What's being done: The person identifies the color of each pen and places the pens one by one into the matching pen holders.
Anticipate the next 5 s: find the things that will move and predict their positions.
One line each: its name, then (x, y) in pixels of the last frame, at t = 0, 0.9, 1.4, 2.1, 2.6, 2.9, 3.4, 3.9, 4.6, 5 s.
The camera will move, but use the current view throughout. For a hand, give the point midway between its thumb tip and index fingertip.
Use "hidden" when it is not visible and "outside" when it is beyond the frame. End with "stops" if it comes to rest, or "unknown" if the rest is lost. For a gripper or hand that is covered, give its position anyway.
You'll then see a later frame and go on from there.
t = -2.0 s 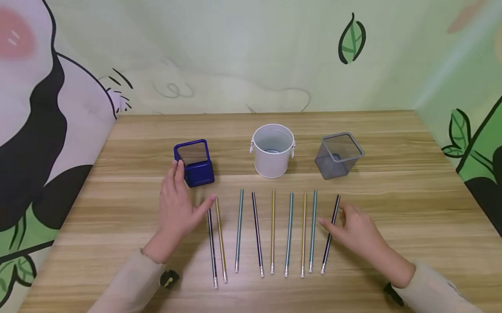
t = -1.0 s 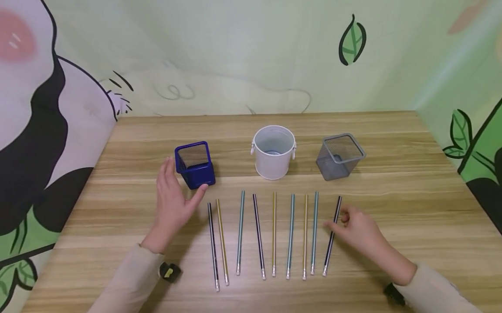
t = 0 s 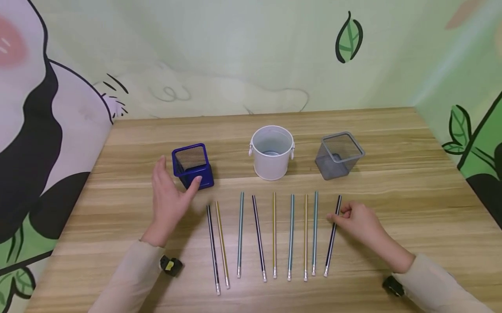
dark blue pencil: (333, 236) (333, 236) (336, 237) (340, 237) (342, 238) (343, 238) (344, 239) (344, 235) (342, 228) (339, 223)
right hand: (325, 211) (327, 212) (327, 213) (329, 214) (330, 214) (330, 214) (329, 214) (331, 210) (332, 203) (332, 202)

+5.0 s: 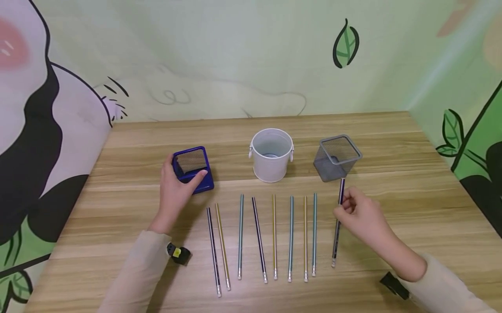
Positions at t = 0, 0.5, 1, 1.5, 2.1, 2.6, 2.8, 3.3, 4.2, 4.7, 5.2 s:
dark blue pencil: (338, 223) (334, 216) (328, 213) (320, 203) (307, 196) (301, 190) (298, 187) (292, 178) (272, 164) (257, 155) (240, 153)
right hand: (330, 202) (329, 199) (323, 198) (316, 194) (307, 189) (302, 184) (300, 182) (295, 174) (275, 162) (262, 152) (246, 151)

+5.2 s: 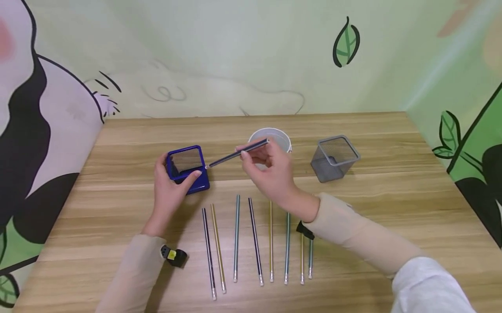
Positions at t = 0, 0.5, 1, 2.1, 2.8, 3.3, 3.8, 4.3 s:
dark blue pencil: (237, 154) (222, 156) (214, 160) (206, 165) (198, 168) stops
right hand: (243, 152) (229, 154) (222, 155) (216, 159) (208, 162) (207, 163) (211, 162) (220, 164)

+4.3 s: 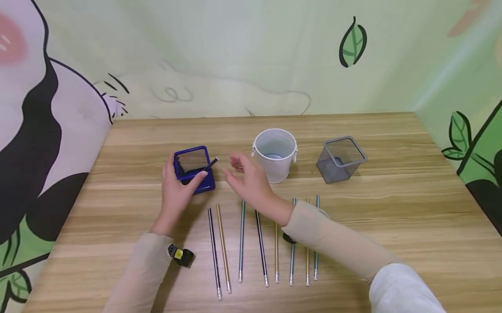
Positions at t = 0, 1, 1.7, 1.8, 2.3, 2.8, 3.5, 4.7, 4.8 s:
dark blue pencil: (261, 243) (261, 243) (261, 243) (261, 243) (261, 241) (263, 241) (264, 240) (263, 231) (264, 230)
right hand: (226, 165) (246, 180) (252, 196) (252, 199) (254, 210) (257, 215) (257, 217) (255, 206) (256, 204)

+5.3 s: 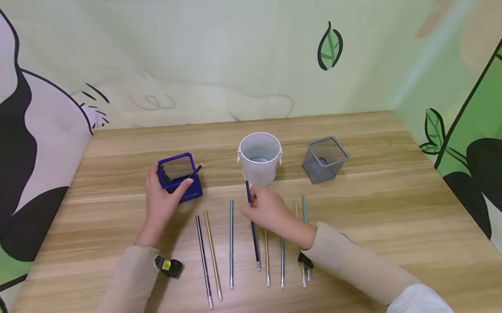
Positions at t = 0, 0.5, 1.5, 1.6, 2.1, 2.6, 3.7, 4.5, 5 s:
dark blue pencil: (253, 226) (252, 217) (245, 192) (245, 188) (241, 176) (237, 163) (217, 166) (204, 170) (196, 172)
right hand: (248, 202) (249, 196) (248, 177) (248, 176) (247, 169) (244, 158) (227, 162) (214, 166) (208, 167)

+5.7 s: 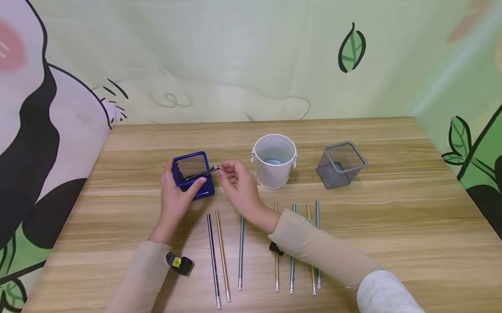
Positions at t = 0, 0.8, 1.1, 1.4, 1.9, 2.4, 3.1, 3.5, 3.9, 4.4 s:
dark blue pencil: (214, 261) (214, 261) (214, 261) (214, 261) (214, 261) (214, 261) (223, 257) (226, 255) (226, 253) (225, 245)
right hand: (220, 169) (210, 203) (210, 217) (214, 227) (219, 226) (214, 237) (219, 235) (220, 235) (217, 232) (218, 225)

